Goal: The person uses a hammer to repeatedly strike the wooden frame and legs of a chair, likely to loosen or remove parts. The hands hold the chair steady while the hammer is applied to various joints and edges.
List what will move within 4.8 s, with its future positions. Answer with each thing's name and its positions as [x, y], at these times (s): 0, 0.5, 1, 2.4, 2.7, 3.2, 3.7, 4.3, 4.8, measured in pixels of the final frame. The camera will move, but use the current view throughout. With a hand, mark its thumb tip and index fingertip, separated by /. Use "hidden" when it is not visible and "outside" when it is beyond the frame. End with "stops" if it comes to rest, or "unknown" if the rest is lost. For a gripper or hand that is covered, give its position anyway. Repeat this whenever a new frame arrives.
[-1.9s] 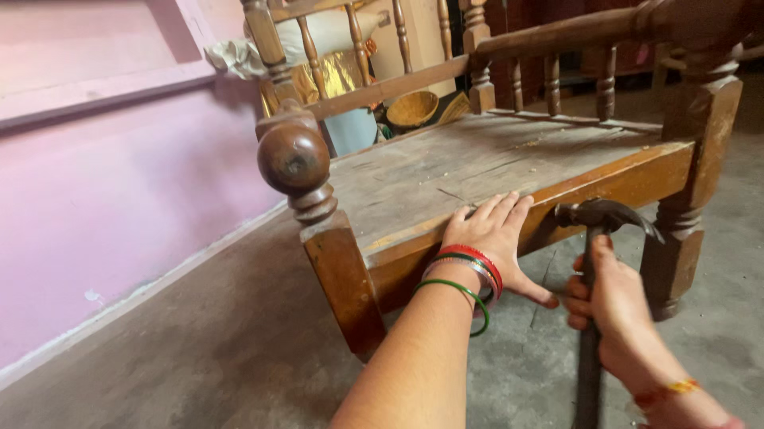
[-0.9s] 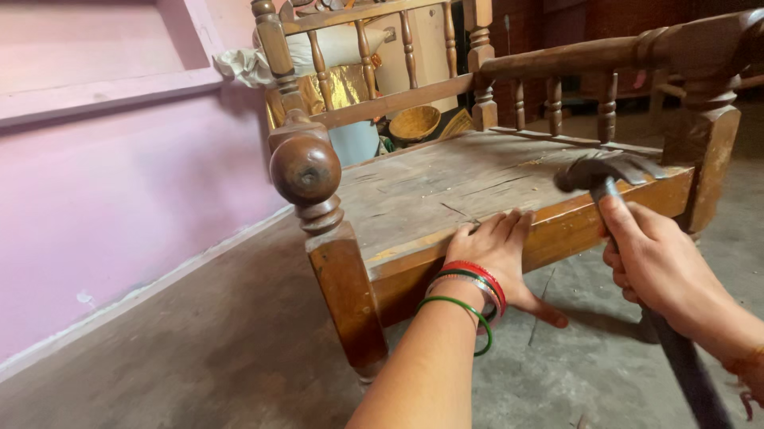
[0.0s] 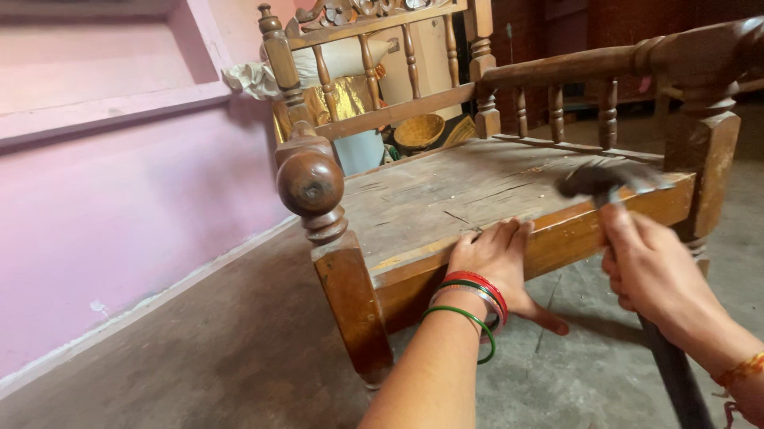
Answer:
claw hammer: [629, 256] [628, 251] [626, 255] [612, 317] [611, 317] [609, 311] [612, 304] [625, 297] [631, 291]
left hand: [559, 339]/[522, 219] [560, 339]/[517, 220] [559, 336]/[518, 219] [556, 337]/[521, 219] [558, 337]/[521, 220] [559, 329]/[523, 219] [540, 277]/[531, 216] [547, 258]/[533, 220] [546, 255]/[540, 218]
right hand: [613, 207]/[603, 253] [612, 201]/[606, 249] [614, 205]/[602, 246] [683, 259]/[633, 277] [681, 260]/[633, 279] [645, 252]/[611, 283] [657, 250]/[615, 275] [654, 253]/[622, 281] [650, 242]/[627, 273]

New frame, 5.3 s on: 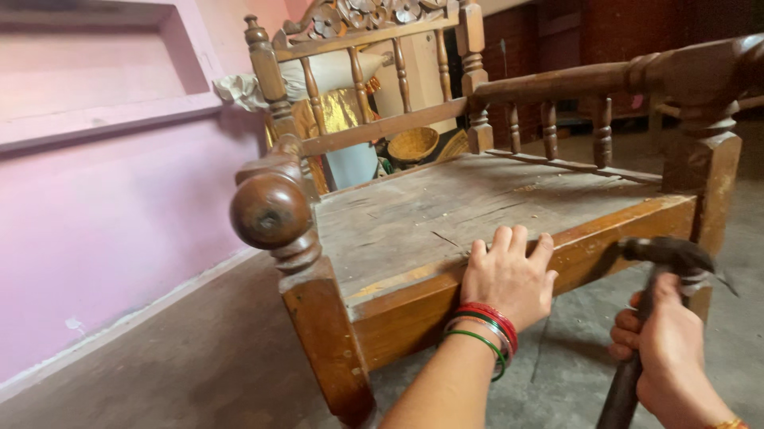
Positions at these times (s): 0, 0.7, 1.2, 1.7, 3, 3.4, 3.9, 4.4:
claw hammer: [642, 319] [603, 307] [501, 260] [429, 240] outside outside outside outside
carved wooden armchair: [462, 209] [462, 209] [462, 209] [439, 197] [493, 195] [503, 191] [467, 185] [483, 190]
left hand: [550, 278]/[543, 239] [534, 292]/[535, 228] [405, 225]/[389, 148] [350, 175]/[340, 176] outside outside outside outside
right hand: [670, 269]/[636, 303] [619, 265]/[595, 299] [505, 216]/[485, 255] [430, 191]/[416, 233] outside outside outside outside

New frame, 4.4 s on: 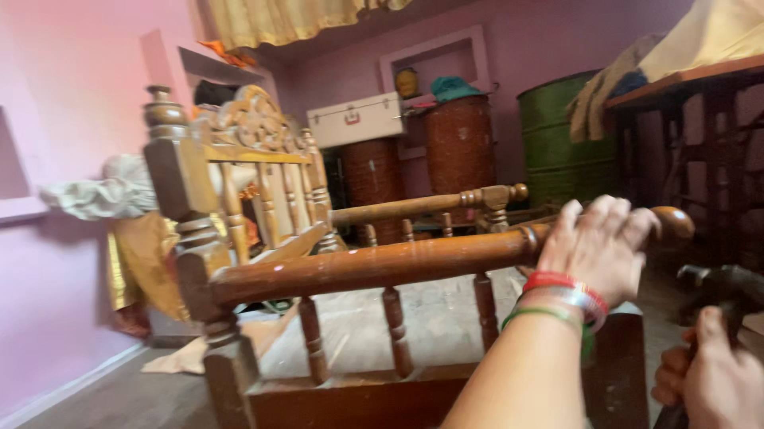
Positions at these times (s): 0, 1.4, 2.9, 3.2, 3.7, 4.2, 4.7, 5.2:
claw hammer: [710, 334] [557, 412] [560, 418] [553, 420] outside outside outside outside
left hand: [643, 253]/[637, 212] outside/[456, 340] outside/[456, 341] outside/[456, 338] outside/[487, 341] [520, 402]/[542, 354] [522, 391]/[538, 345] [546, 394]/[539, 336]
right hand: [713, 304]/[687, 330] [565, 358]/[547, 373] [568, 368]/[553, 385] [556, 368]/[543, 388] [644, 411]/[611, 415] outside outside [624, 427]/[584, 426]

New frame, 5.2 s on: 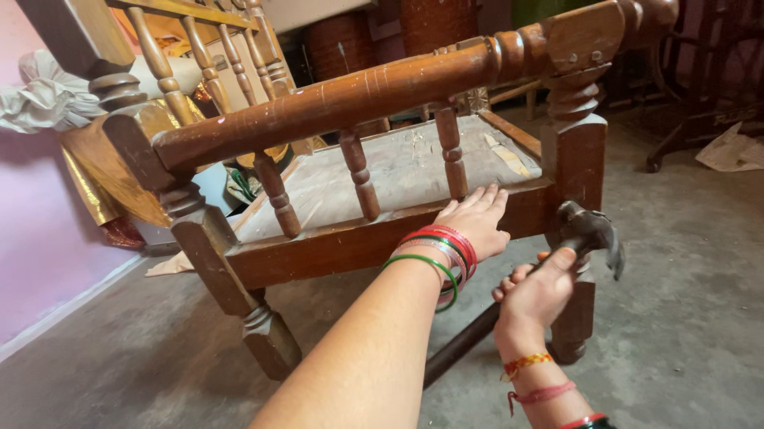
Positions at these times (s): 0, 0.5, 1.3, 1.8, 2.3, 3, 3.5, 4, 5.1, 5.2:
claw hammer: [525, 292] [538, 278] [537, 289] [530, 282] [541, 283] [536, 282] [542, 282] [550, 280] [543, 290] [550, 288]
left hand: [507, 237]/[503, 188] [521, 246]/[499, 187] [509, 237]/[500, 189] [513, 247]/[497, 190] [516, 249]/[498, 188] stops
right hand: [575, 250]/[539, 258] [587, 248]/[553, 253] [586, 249]/[553, 256] [581, 235]/[546, 246] [588, 240]/[557, 252] [582, 237]/[551, 252] [596, 237]/[564, 250] [601, 236]/[568, 246] [586, 238]/[559, 252] [597, 245]/[568, 254]

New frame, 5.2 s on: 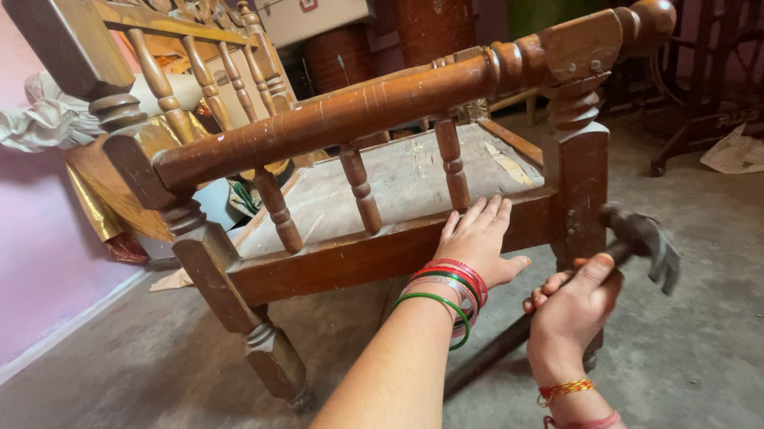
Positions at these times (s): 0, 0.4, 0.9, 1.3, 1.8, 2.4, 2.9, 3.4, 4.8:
right hand: [606, 255]/[576, 265] [586, 260]/[573, 274] [600, 251]/[579, 261] [589, 255]/[574, 268] [595, 253]/[573, 264] [598, 250]/[576, 262] [574, 243]/[557, 258] [594, 247]/[575, 259] [578, 247]/[559, 265]

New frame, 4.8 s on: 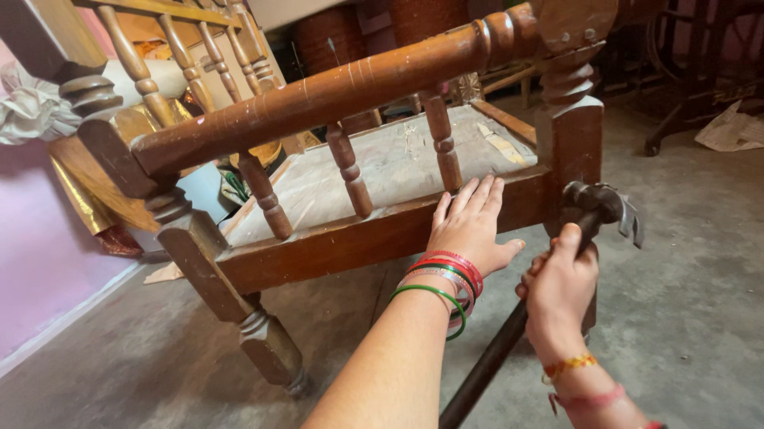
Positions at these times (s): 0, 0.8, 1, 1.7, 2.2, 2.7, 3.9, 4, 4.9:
claw hammer: [543, 284] [558, 276] [553, 283] [557, 279] [574, 254] [649, 232] [683, 249] [691, 242] [675, 248]
right hand: [574, 227]/[555, 246] [592, 223]/[569, 238] [587, 222]/[562, 240] [592, 223]/[572, 236] [606, 195]/[595, 214] [666, 155]/[637, 181] [669, 168]/[658, 187] [654, 173]/[639, 192] [657, 169]/[644, 190]

